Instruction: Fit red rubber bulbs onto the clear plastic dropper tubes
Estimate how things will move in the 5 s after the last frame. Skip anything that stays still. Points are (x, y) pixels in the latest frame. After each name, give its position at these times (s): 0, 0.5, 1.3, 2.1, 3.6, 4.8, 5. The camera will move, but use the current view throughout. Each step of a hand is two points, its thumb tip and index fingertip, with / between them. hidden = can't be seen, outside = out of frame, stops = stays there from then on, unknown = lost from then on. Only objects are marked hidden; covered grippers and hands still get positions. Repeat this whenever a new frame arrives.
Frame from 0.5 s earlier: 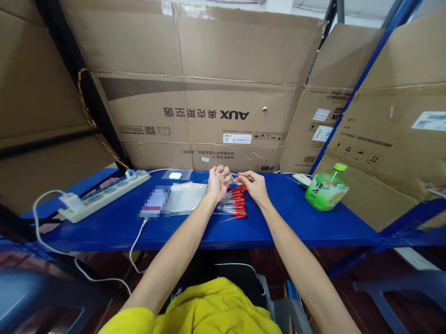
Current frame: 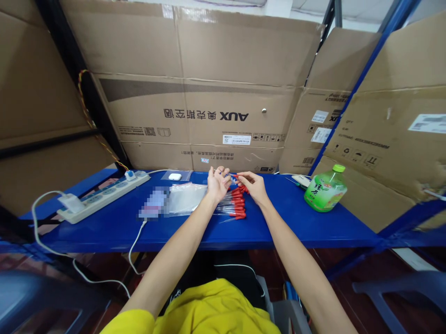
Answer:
left hand: (214, 165)/(220, 170) (214, 165)/(218, 173) (215, 166)/(219, 174) (215, 165)/(219, 174) (228, 187)/(229, 187) (233, 179)/(234, 181) (237, 179)/(236, 184)
right hand: (239, 178)/(238, 176) (238, 178)/(236, 176) (236, 181)/(236, 179) (236, 180)/(236, 178) (251, 175)/(250, 181) (249, 177)/(250, 176) (243, 180)/(243, 178)

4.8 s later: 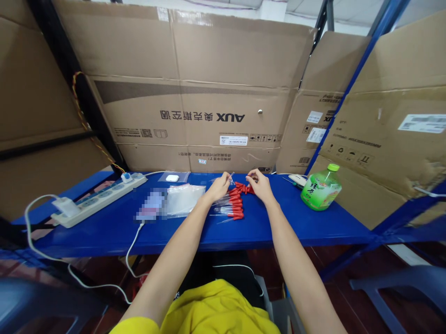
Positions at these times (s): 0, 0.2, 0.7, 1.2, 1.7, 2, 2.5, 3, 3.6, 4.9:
red rubber bulb: (248, 177) (242, 177) (240, 177) (239, 179) (237, 181) (241, 176) (238, 178) (236, 176) stops
left hand: (230, 180)/(231, 181) (235, 179)/(234, 185) (237, 179)/(239, 182) (236, 181)/(239, 182) (235, 182)/(238, 183) (226, 169)/(229, 171) (216, 165)/(221, 173) (213, 166)/(215, 176) stops
right hand: (246, 177)/(247, 176) (240, 180)/(241, 178) (240, 179)/(239, 178) (238, 181)/(238, 179) (237, 183)/(236, 182) (240, 179)/(239, 179) (235, 180)/(236, 180) (234, 180)/(234, 179) (234, 180)/(235, 180) (233, 181)/(231, 178)

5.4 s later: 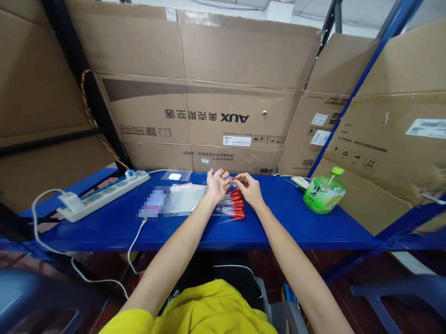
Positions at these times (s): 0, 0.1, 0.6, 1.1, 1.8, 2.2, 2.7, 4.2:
red rubber bulb: (236, 178) (235, 178) (236, 180) (236, 179) (235, 192) (236, 192) (236, 192) hidden
clear plastic dropper tube: (229, 177) (229, 177) (229, 179) (229, 179) (225, 194) (225, 195) (225, 195) hidden
red rubber bulb: hidden hidden hidden hidden hidden hidden (252, 188) (241, 182)
left hand: (214, 168)/(219, 175) (214, 168)/(219, 175) (217, 168)/(220, 177) (218, 169)/(222, 177) (226, 184)/(227, 185) (226, 189)/(226, 190) (226, 183)/(229, 179) (239, 182)/(241, 183)
right hand: (235, 181)/(235, 179) (235, 181)/(235, 179) (236, 181)/(236, 182) (235, 181)/(235, 182) (235, 196)/(235, 196) (260, 181)/(258, 181) (249, 190)/(251, 188) (239, 183)/(240, 182)

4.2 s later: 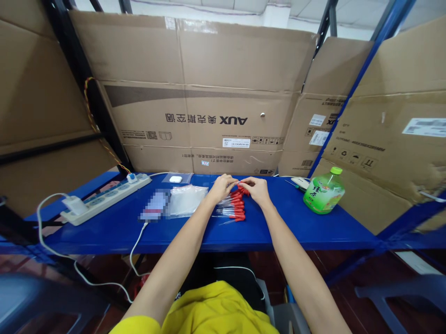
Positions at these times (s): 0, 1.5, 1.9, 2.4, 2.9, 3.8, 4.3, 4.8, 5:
red rubber bulb: (240, 183) (241, 181) (240, 181) (244, 176) (240, 176) (239, 178) (238, 178) (240, 184) (237, 192)
clear plastic dropper tube: (233, 182) (234, 181) (233, 181) (234, 175) (232, 175) (232, 177) (231, 178) (228, 184) (226, 194)
left hand: (239, 183)/(241, 184) (238, 182)/(240, 182) (238, 183)/(240, 183) (218, 165)/(227, 169) (213, 163)/(221, 175) (218, 166)/(220, 176) (219, 167)/(222, 177) (216, 168)/(219, 175) (224, 182)/(226, 183)
right hand: (239, 184)/(240, 183) (241, 182)/(241, 180) (240, 184)/(240, 182) (243, 178)/(242, 177) (240, 179)/(239, 177) (238, 180)/(239, 180) (237, 181)/(238, 180) (238, 184)/(238, 185) (235, 192)/(236, 194)

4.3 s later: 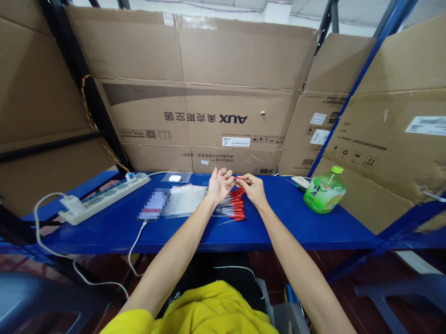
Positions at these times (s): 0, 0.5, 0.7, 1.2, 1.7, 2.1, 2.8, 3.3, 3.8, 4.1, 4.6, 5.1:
red rubber bulb: (238, 177) (240, 184) (237, 192) (236, 192) (236, 192) hidden hidden hidden hidden hidden hidden hidden
clear plastic dropper tube: (231, 177) (228, 184) (226, 194) (226, 195) (226, 195) hidden hidden hidden hidden hidden hidden hidden
red rubber bulb: hidden hidden hidden hidden (259, 186) (241, 179) (240, 180) (239, 181) (239, 181) (242, 179) stops
left hand: (219, 166)/(221, 176) (216, 168)/(219, 174) (224, 182)/(226, 182) (226, 189)/(228, 190) (228, 177)/(230, 179) (238, 180)/(239, 183) (238, 181)/(241, 182) (236, 183)/(239, 183) (236, 182)/(239, 182) (235, 180)/(236, 180) stops
right hand: (237, 180)/(238, 180) (238, 183)/(238, 185) (235, 192)/(236, 193) (262, 185)/(260, 183) (258, 187)/(259, 187) (240, 181)/(239, 180) (241, 181)/(240, 181) (240, 183)/(239, 183) (239, 183)/(238, 181) (241, 180)/(241, 179) stops

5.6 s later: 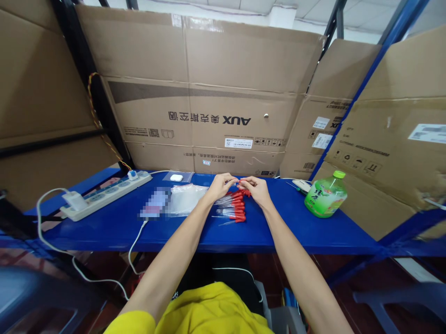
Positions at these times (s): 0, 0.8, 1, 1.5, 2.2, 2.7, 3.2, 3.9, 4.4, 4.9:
red rubber bulb: (242, 181) (241, 182) (240, 182) (237, 192) (237, 193) (237, 193) hidden hidden hidden hidden
clear plastic dropper tube: (236, 180) (234, 181) (234, 181) (227, 195) (227, 196) (227, 196) hidden hidden hidden hidden
red rubber bulb: hidden hidden hidden hidden hidden (259, 188) (244, 180) (241, 179) (240, 181) (239, 184)
left hand: (238, 180)/(240, 183) (238, 182)/(240, 185) (239, 182)/(240, 185) (227, 188)/(229, 188) (223, 184)/(227, 180) (232, 178)/(233, 183) (237, 178)/(238, 181) (238, 178)/(241, 181) (239, 183)/(240, 186) (237, 186)/(238, 189)
right hand: (242, 182)/(241, 181) (241, 183)/(240, 183) (240, 182)/(239, 183) (233, 192)/(234, 195) (261, 189)/(256, 183) (258, 191)/(258, 187) (243, 183)/(240, 181) (244, 181)/(241, 179) (242, 182)/(239, 181) (240, 186)/(235, 186)

